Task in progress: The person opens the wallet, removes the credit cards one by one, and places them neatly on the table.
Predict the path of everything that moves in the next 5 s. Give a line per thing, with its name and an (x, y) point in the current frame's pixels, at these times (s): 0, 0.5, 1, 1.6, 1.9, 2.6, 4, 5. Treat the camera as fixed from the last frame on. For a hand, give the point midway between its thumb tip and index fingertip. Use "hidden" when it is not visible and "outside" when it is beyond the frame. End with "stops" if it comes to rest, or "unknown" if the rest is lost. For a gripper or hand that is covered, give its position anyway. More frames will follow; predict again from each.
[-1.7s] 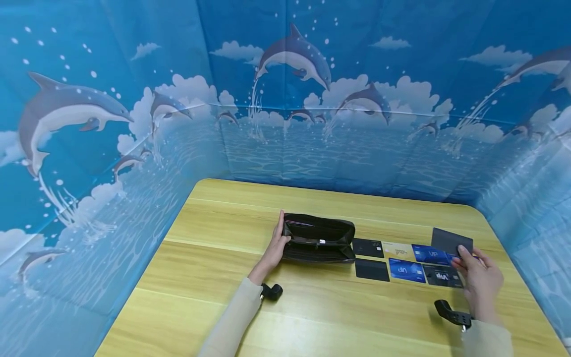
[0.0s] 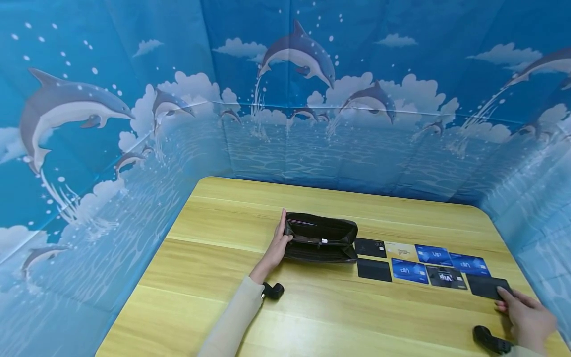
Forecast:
right hand: (515, 287) (511, 292) (519, 293) (459, 247) (398, 227) (326, 229) (321, 226) (321, 226)

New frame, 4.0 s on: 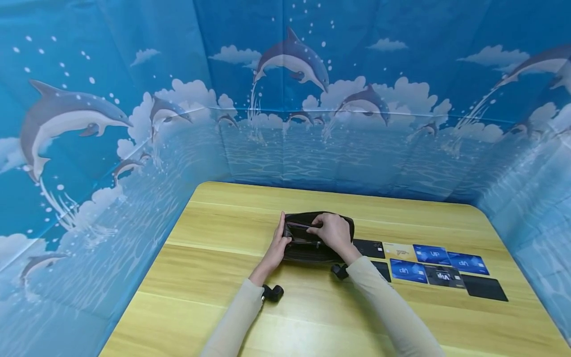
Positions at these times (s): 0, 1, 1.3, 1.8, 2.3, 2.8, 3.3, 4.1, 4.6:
right hand: (319, 228) (319, 228) (319, 227) (319, 227) (318, 225) (319, 223) (318, 222) (321, 218) (324, 216)

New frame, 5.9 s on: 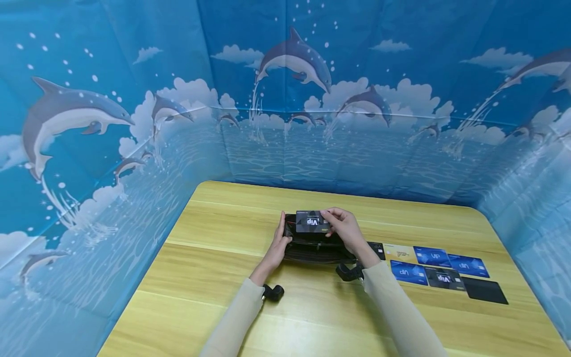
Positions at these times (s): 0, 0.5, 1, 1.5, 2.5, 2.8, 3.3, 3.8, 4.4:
dark grey VIP card: (312, 222) (316, 219) (340, 218) (371, 223) (380, 271) (382, 287) (379, 290) stops
right hand: (330, 214) (335, 216) (360, 213) (393, 223) (400, 269) (401, 283) (400, 292) stops

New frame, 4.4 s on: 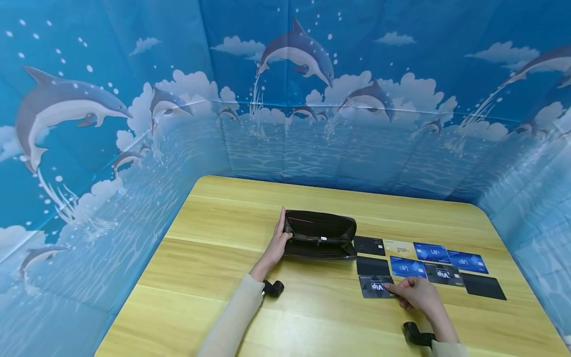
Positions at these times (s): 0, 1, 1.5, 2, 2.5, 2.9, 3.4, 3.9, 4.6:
right hand: (400, 290) (400, 293) (400, 292) (400, 290) (396, 272) (360, 236) (319, 220) (320, 221) (317, 226)

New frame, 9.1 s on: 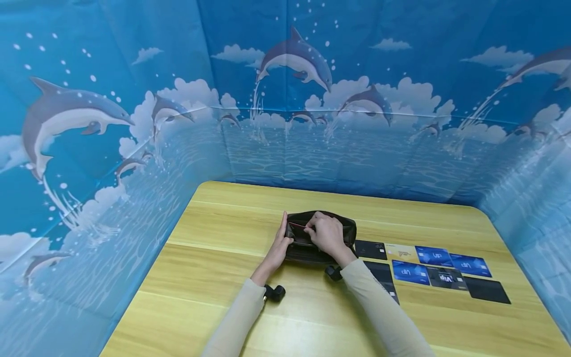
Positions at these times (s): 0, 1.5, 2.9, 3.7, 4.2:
red card with black stripe: (303, 226) (305, 219) (360, 222) (400, 239) (415, 257)
right hand: (315, 229) (318, 218) (373, 219) (421, 234) (436, 251)

